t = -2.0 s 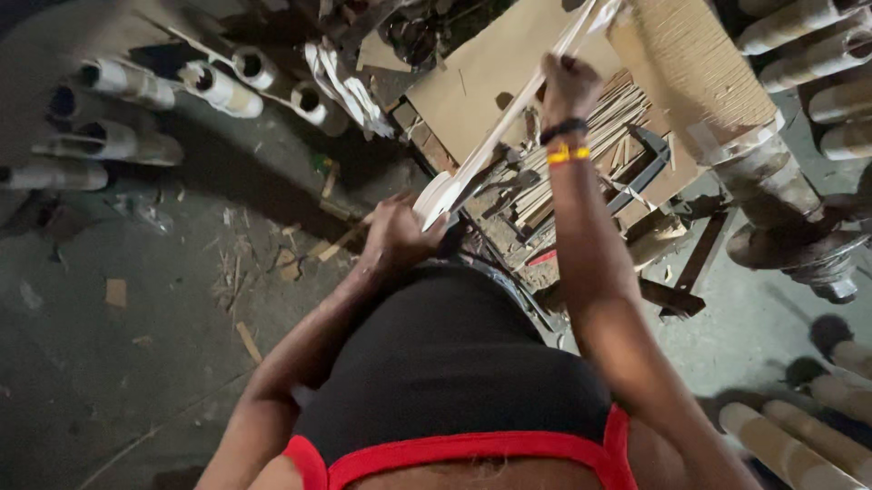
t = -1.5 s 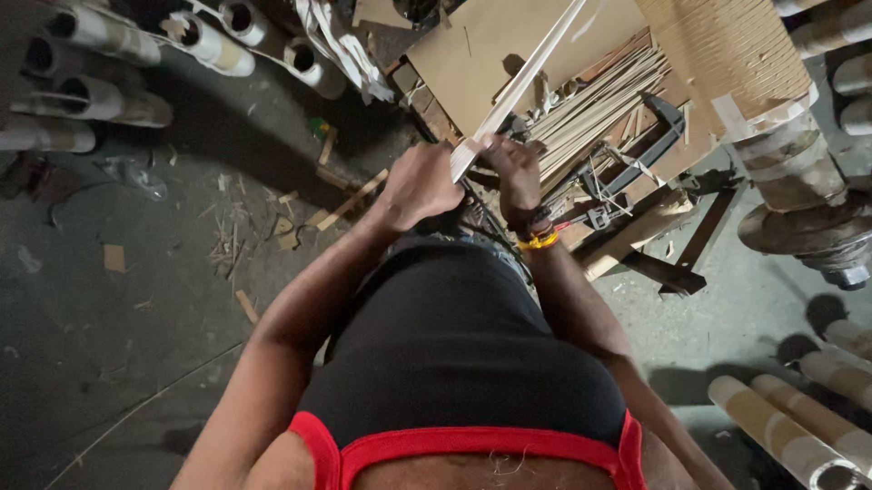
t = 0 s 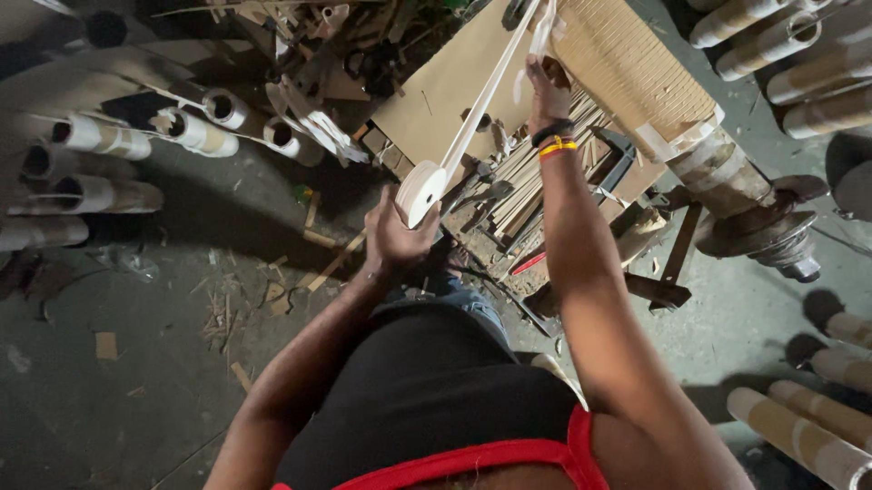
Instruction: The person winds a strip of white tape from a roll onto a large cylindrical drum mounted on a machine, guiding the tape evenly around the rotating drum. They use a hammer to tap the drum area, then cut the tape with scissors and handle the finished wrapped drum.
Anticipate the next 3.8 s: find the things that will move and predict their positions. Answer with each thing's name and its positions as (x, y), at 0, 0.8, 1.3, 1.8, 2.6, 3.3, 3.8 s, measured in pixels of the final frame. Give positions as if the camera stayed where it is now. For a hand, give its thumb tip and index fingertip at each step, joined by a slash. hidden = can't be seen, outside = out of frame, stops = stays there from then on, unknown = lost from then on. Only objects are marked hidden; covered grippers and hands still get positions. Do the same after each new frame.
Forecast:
roll of white tape: (420, 193) (449, 183) (472, 173) (494, 159) (487, 181) (476, 171) (471, 178)
left hand: (436, 205)/(413, 189) (453, 193)/(443, 202) (464, 200)/(448, 167) (485, 181)/(472, 135) outside outside outside
right hand: (531, 43)/(533, 43) (484, 132)/(484, 130) (478, 153)/(480, 147) (495, 134)/(470, 128) (502, 166)/(503, 155) (472, 167)/(483, 156) (471, 171)/(483, 158)

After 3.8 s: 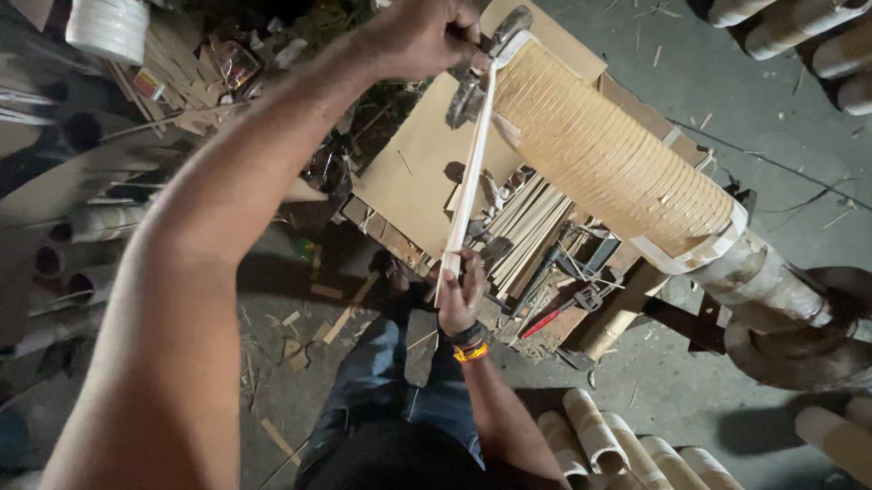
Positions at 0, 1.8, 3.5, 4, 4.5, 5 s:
roll of white tape: (448, 276) (430, 255) stops
metal claw hammer: hidden hidden outside (483, 35) (447, 66) (398, 65)
left hand: (483, 61)/(468, 47) (362, 124)/(354, 113) outside (497, 62)/outside (468, 85)/(435, 34) (416, 90)/(400, 54)
right hand: (448, 270)/(460, 250) (434, 253)/(448, 234) (420, 255)/(434, 232) stops

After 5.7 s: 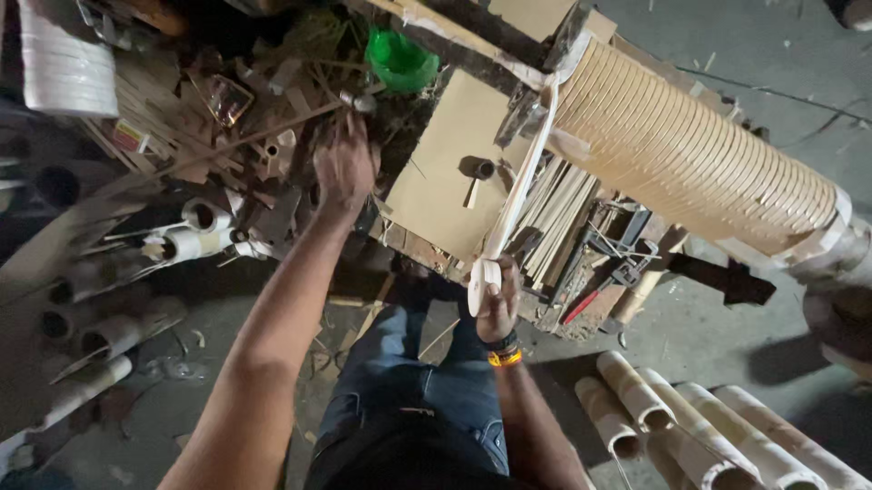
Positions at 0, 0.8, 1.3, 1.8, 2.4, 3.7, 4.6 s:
roll of white tape: (484, 284) (501, 326) (496, 286) (504, 265) (489, 242) (504, 183) (485, 205)
metal claw hammer: (341, 136) (346, 170) (346, 170) (346, 170) (346, 170) (346, 170) hidden
left hand: (370, 136)/(351, 106) (538, 152)/(536, 175) (525, 173)/(533, 187) (540, 161)/(550, 158) (465, 221)/(463, 205) (497, 207)/(494, 172) (529, 191)/(509, 154)
right hand: (493, 289)/(495, 260) (511, 331)/(508, 295) (501, 290)/(506, 252) (508, 277)/(508, 237) (506, 241)/(507, 204) (497, 184)/(529, 155) (485, 280)/(489, 280)

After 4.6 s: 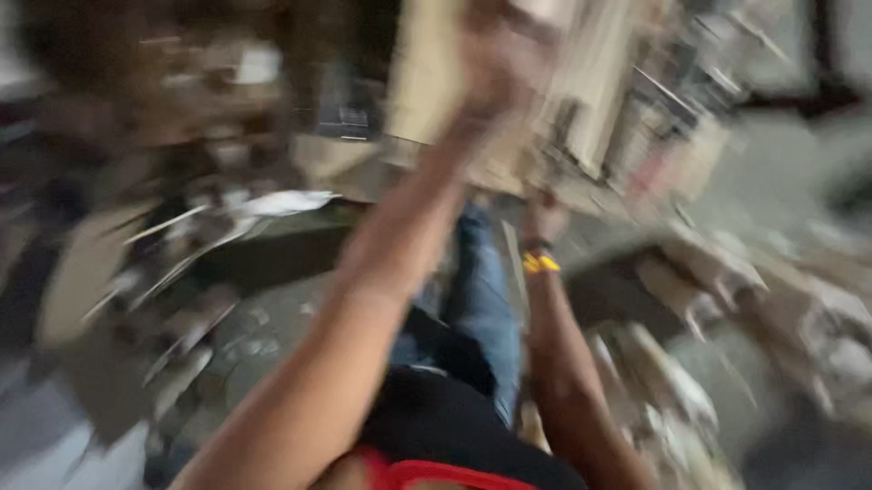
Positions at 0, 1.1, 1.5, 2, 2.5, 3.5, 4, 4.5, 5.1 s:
roll of white tape: (529, 54) outside outside (557, 1) outside (561, 3) outside (558, 13) (562, 7)
metal claw hammer: hidden (349, 73) (558, 213) (654, 145) outside outside outside outside outside
left hand: (584, 15)/outside (591, 16)/outside (586, 7)/outside (562, 18)/outside outside (572, 8)/outside (564, 13)/outside (565, 40)/(546, 10) (566, 22)/outside
right hand: (534, 168)/(538, 168) (298, 11)/(315, 24) (569, 217)/(520, 177) (653, 137)/(639, 108) outside outside outside outside outside

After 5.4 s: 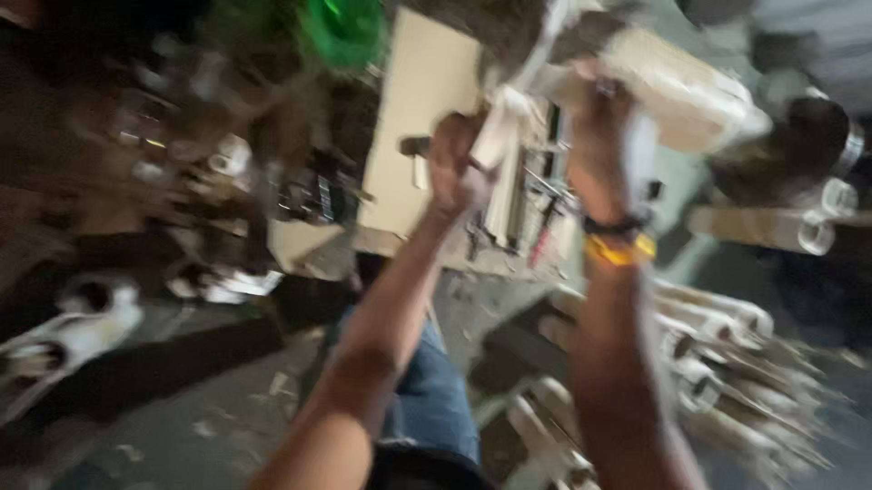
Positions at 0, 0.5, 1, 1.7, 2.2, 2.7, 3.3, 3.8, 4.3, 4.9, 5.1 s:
roll of white tape: (501, 129) (491, 141) (509, 122) (490, 143) (507, 123) (500, 139) (507, 124) (513, 127) (505, 130) stops
metal claw hammer: (594, 75) (647, 85) (697, 138) (692, 163) (562, 88) (602, 70) (570, 77) (650, 111) (571, 88) (613, 131) (582, 107)
left hand: (498, 146)/(488, 117) (495, 147)/(482, 122) (514, 138)/(491, 109) (492, 154)/(476, 127) (506, 152)/(487, 117) (498, 156)/(477, 128) (508, 152)/(493, 118) (515, 150)/(496, 112) (509, 158)/(487, 122) (502, 142)/(481, 121) (503, 151)/(485, 123)
right hand: (592, 99)/(594, 72) (609, 125)/(618, 88) (659, 97)/(679, 70) (637, 133)/(636, 110) (578, 107)/(583, 92) (629, 97)/(599, 93) (599, 88)/(620, 62) (654, 115)/(668, 72) (637, 103)/(661, 84) (594, 145)/(611, 124) (563, 111)/(555, 113)

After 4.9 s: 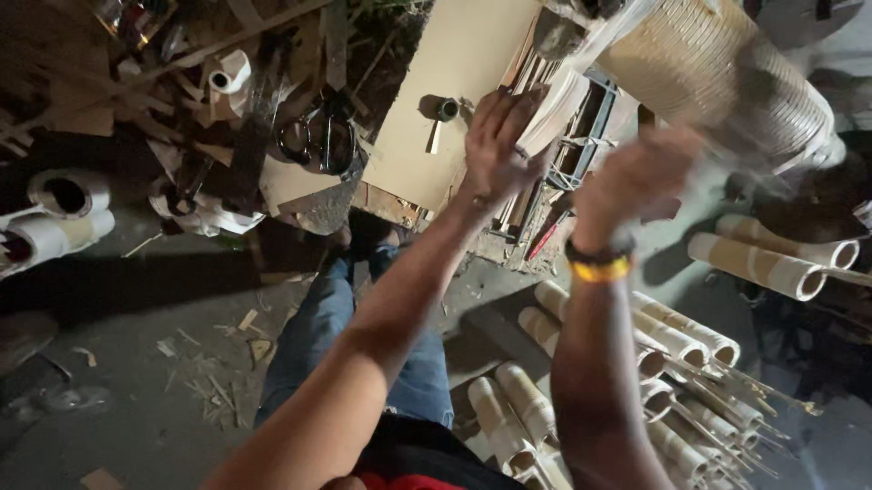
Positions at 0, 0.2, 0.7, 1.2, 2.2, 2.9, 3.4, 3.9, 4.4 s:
roll of white tape: (552, 112) (558, 110) (567, 106) (567, 112) (481, 206) (520, 307) (486, 301) (456, 334) (413, 304)
metal claw hammer: (708, 136) (671, 98) (672, 63) (661, 185) (506, 179) stops
left hand: (554, 121)/(538, 89) (552, 131)/(542, 93) (563, 138)/(549, 93) (567, 124)/(556, 86) (554, 56)/(504, 96) (604, 30)/(578, 4) (617, 19)/(575, 24) (606, 38)/(578, 39) (550, 79)/(526, 104)
right hand: (674, 147)/(700, 127) (642, 98)/(628, 100) (657, 62)/(659, 67) (639, 166)/(646, 151) (508, 187)/(492, 156) (546, 294)/(531, 261) (513, 289)/(502, 253) (480, 324)/(464, 295) (440, 288)/(424, 263)

